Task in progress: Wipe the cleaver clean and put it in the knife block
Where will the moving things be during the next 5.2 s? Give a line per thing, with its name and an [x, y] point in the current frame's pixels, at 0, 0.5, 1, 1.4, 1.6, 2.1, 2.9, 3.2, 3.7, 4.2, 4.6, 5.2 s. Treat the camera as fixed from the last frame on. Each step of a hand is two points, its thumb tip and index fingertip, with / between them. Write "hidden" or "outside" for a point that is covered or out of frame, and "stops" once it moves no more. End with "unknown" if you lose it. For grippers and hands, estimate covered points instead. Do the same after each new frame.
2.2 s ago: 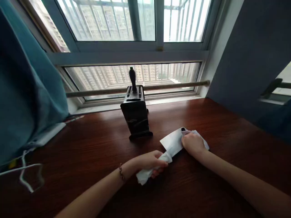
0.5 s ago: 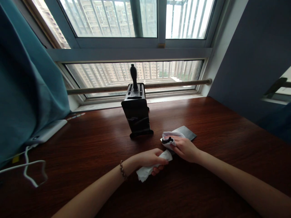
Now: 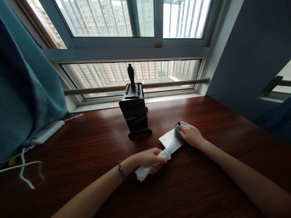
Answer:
cleaver with white-wrapped handle: [170, 145] [170, 144] [170, 145] [170, 145] [170, 145] [170, 144] [169, 143] [165, 135] [165, 135] [168, 139] [169, 142] [169, 142]
white and black cleaning cloth: [183, 127] [174, 142] [185, 131] [189, 130] [189, 129] [176, 139] [182, 126] [189, 119] [191, 122] [196, 121] [199, 121] [169, 138]
left hand: [168, 164]/[163, 163] [168, 163]/[163, 164] [168, 165]/[163, 163] [168, 164]/[163, 162] [168, 165]/[163, 163] [168, 164]/[163, 163] [167, 163]/[163, 162] [156, 158]/[157, 156] [144, 148]/[146, 145] [153, 149]/[150, 149] [156, 149]/[151, 150] [157, 149]/[151, 149]
right hand: [179, 129]/[180, 131] [171, 154]/[166, 144] [182, 135]/[184, 137] [184, 132]/[186, 134] [184, 130]/[186, 133] [172, 150]/[168, 140] [180, 129]/[179, 129] [190, 120]/[185, 118] [194, 116]/[187, 119] unknown

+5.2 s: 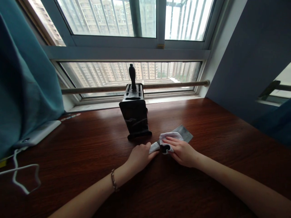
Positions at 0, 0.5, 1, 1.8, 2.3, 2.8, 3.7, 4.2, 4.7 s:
white and black cleaning cloth: [170, 140] [184, 129] [171, 139] [172, 137] [175, 135] [183, 131] [173, 137] [178, 133] [178, 134]
right hand: [169, 152]/[162, 144] [180, 131]/[180, 130] [170, 151]/[164, 144] [171, 148]/[165, 141] [172, 143]/[167, 137] [177, 136]/[175, 133] [171, 144]/[165, 139] [175, 137]/[173, 133] [173, 140]/[170, 137]

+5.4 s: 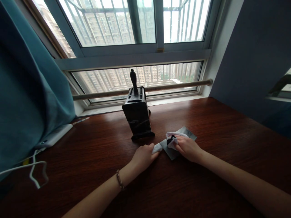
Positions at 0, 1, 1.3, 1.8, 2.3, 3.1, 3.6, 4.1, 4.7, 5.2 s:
white and black cleaning cloth: [175, 137] [173, 143] [172, 146] [180, 144] [187, 135] [177, 148] [186, 138] [186, 137] [191, 135] [173, 143]

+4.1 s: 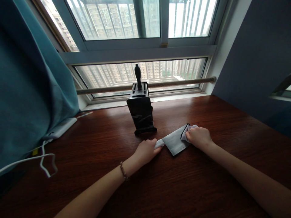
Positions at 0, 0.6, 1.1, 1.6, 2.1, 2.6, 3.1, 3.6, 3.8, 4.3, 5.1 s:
white and black cleaning cloth: [188, 133] [192, 131] [174, 138] [190, 128] [179, 135] [173, 140] [173, 140] [173, 140] [175, 138] [187, 133] [188, 133]
right hand: [189, 131]/[192, 135] [185, 133]/[187, 133] [174, 145]/[168, 139] [184, 129]/[185, 124] [175, 142]/[171, 132] [172, 153]/[165, 141] [172, 153]/[165, 141] [172, 151]/[165, 139] [174, 147]/[168, 137] [183, 137]/[180, 132] [182, 138]/[182, 134]

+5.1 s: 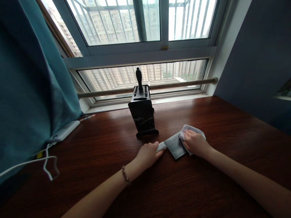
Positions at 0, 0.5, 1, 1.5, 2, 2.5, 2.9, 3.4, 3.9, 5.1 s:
cleaver with white-wrapped handle: [175, 145] [175, 145] [175, 145] [175, 145] [176, 144] [176, 144] [175, 145] [176, 143] [143, 105] [98, 43]
white and black cleaning cloth: [191, 135] [184, 137] [193, 132] [177, 140] [201, 130] [179, 140] [189, 132] [197, 125] [204, 124] [203, 123]
left hand: [163, 150]/[158, 151] [163, 150]/[158, 151] [163, 150]/[158, 151] [162, 150]/[158, 151] [163, 150]/[158, 152] [162, 150]/[158, 151] [163, 150]/[157, 152] [165, 149]/[157, 152] [126, 120]/[114, 118] [76, 17]/[75, 25]
right hand: [185, 140]/[185, 137] [181, 144]/[176, 135] [188, 136]/[185, 130] [176, 153]/[169, 141] [197, 129]/[196, 124] [177, 152]/[171, 140] [184, 137]/[181, 128] [191, 128]/[191, 122] [198, 122]/[197, 121] [197, 125]/[197, 121]

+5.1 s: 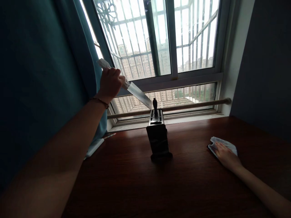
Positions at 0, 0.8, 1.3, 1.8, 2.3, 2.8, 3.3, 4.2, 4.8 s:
cleaver with white-wrapped handle: [131, 88] [137, 93] [148, 96] [152, 109] stops
white and black cleaning cloth: [223, 147] [223, 148] [223, 148] [223, 148] [221, 148] [202, 175] [207, 175] [246, 184] [273, 213]
left hand: [123, 78]/[120, 80] [129, 81]/[127, 84] [147, 82]/[149, 85] [146, 104]/[155, 97] [156, 154]/[148, 143] [196, 186]/[184, 158] [200, 200]/[200, 177] [197, 198]/[198, 176] [153, 149]/[149, 144]
right hand: [215, 150]/[215, 144] [216, 150]/[213, 145] [215, 150]/[215, 144] [215, 150]/[214, 144] [215, 145]/[213, 144] [212, 151]/[206, 151] [224, 172]/[220, 158] [234, 182]/[224, 163] [209, 176]/[203, 166]

